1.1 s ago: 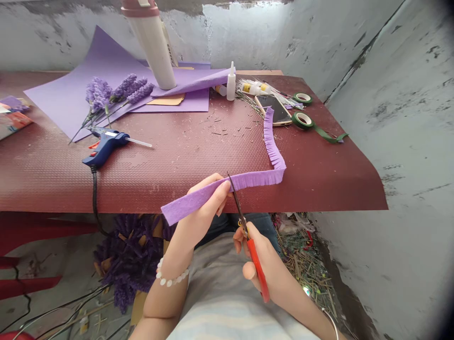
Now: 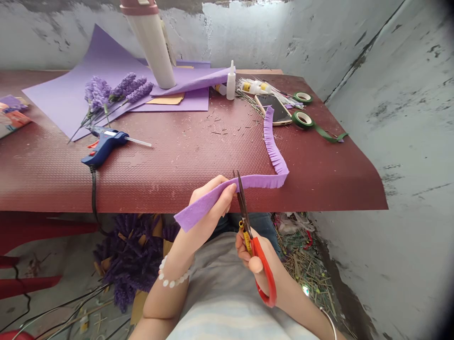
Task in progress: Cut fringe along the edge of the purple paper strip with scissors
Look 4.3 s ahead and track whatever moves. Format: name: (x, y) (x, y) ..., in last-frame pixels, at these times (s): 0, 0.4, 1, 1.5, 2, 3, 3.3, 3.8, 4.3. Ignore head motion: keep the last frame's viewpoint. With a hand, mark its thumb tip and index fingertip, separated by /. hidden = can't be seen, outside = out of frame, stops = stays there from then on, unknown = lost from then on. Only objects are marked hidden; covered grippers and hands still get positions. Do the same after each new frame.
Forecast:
right hand: (258, 267)/(241, 252) (244, 250)/(238, 251) (240, 244)/(241, 253) (239, 239)/(243, 252) (239, 257)/(242, 246) (253, 258)/(241, 255) (237, 244)/(242, 253) (234, 240)/(241, 252) (238, 265)/(236, 247)

